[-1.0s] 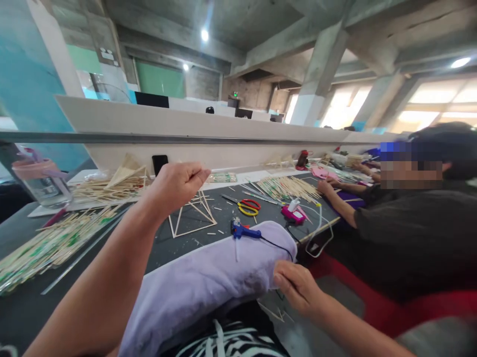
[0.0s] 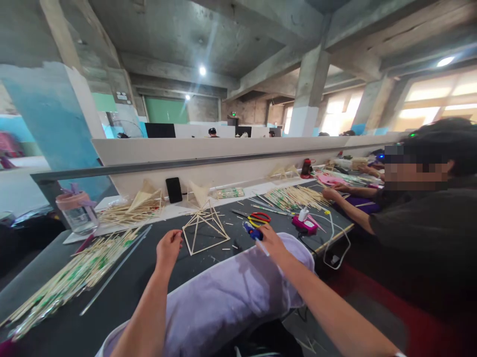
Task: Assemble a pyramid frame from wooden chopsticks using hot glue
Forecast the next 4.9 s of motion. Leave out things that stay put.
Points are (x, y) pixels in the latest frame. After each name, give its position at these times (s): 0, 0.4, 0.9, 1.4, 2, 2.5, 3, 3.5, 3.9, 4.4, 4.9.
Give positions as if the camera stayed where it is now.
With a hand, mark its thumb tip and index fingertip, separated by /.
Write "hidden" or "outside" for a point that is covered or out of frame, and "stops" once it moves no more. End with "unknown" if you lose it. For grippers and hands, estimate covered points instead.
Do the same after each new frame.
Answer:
blue hot glue gun: (254, 232) (226, 215) (219, 212) (217, 212) (218, 213) (219, 214) (216, 212) (217, 211) (221, 213) (224, 213) (226, 204)
left hand: (181, 231)/(183, 231) (186, 234)/(189, 234) (183, 235)/(187, 234) (183, 235)/(187, 234) (183, 235)/(187, 234) (183, 236)/(187, 234) (183, 235)/(188, 235) (184, 235)/(188, 235) (184, 236)/(188, 235) (186, 237)/(190, 236) (185, 219)/(185, 222)
right hand: (256, 238)/(253, 232) (215, 229)/(215, 225) (209, 222)/(215, 229) (207, 223)/(215, 229) (208, 224)/(216, 231) (210, 225)/(218, 232) (207, 222)/(217, 230) (206, 222)/(217, 230) (211, 223)/(220, 230) (213, 223)/(219, 230) (218, 209)/(222, 217)

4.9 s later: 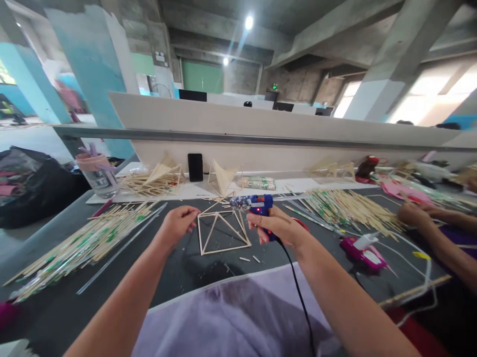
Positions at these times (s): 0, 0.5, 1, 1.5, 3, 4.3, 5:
blue hot glue gun: (256, 205) (246, 194) (250, 193) (246, 201) (243, 196) (248, 200) (251, 193)
left hand: (199, 213)/(200, 215) (211, 186)/(213, 192) (209, 194)/(209, 197) (210, 194)/(214, 199) (211, 188)/(211, 192) stops
right hand: (248, 217)/(251, 228) (245, 207)/(246, 218) (250, 205)/(254, 214) (242, 215)/(245, 220) (243, 206)/(254, 218) (247, 213)/(256, 217) (247, 205)/(251, 213)

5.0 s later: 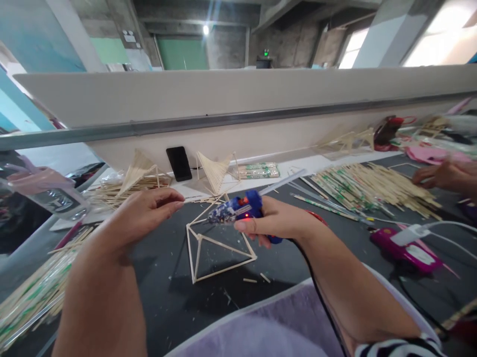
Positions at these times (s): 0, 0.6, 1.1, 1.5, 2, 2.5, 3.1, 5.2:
blue hot glue gun: (241, 209) (273, 181) (305, 246) (310, 259) stops
left hand: (185, 205)/(187, 205) (178, 200)/(181, 194) unknown
right hand: (237, 228)/(248, 233) (262, 202)/(264, 205) (310, 265)/(309, 242) (291, 252)/(287, 231) (256, 235)/(251, 231) (254, 238)/(251, 239) (256, 252)/(250, 247) unknown

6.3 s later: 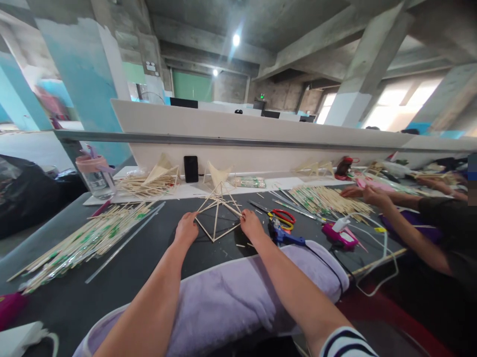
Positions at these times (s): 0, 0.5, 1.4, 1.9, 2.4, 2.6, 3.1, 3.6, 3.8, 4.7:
left hand: (193, 225)/(200, 214) (192, 223)/(200, 220) (209, 187)/(209, 185) (217, 193)/(219, 194) (217, 211)/(226, 196) (218, 212)/(227, 198) (218, 213)/(226, 201) (220, 204)/(227, 198) (223, 202)/(228, 200) (222, 199)/(230, 192)
right hand: (243, 217)/(242, 216) (246, 216)/(248, 205) (244, 219)/(242, 202) (238, 214)/(238, 204) (236, 218)/(235, 205) (235, 218)/(234, 205) stops

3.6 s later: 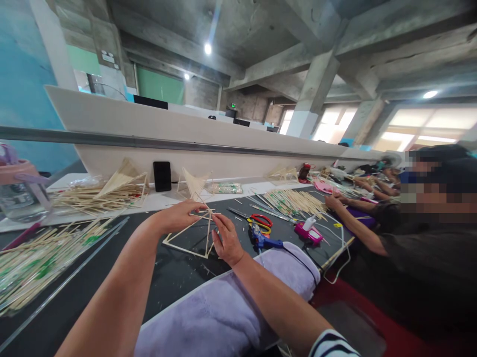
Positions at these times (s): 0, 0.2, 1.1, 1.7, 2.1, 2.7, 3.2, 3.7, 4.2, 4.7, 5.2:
left hand: (200, 217)/(208, 209) (204, 214)/(209, 211) (202, 211)/(211, 203) (207, 212)/(214, 197) (207, 215)/(207, 213) (209, 216)/(207, 218) (208, 217)/(206, 218) (206, 218)/(204, 218) (207, 217)/(205, 218) (207, 217)/(205, 218) (210, 217)/(209, 215)
right hand: (215, 234)/(213, 216) (215, 234)/(213, 216) (216, 234)/(213, 217) (219, 229)/(217, 212) (212, 214)/(205, 210) (213, 213)/(209, 212) stops

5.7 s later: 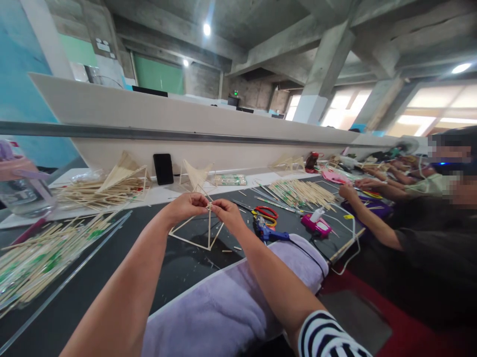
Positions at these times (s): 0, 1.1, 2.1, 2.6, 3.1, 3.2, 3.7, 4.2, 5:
blue hot glue gun: (267, 233) (267, 233) (267, 233) (265, 231) (263, 219) (254, 220) (231, 218) (232, 213) (213, 211)
right hand: (211, 207)/(209, 207) (211, 207)/(210, 206) (270, 222)/(263, 207) (278, 239)/(266, 219) (255, 223)/(255, 222) (248, 225)/(250, 228) (230, 224)/(235, 229) (235, 218)/(234, 223) (228, 215)/(232, 219)

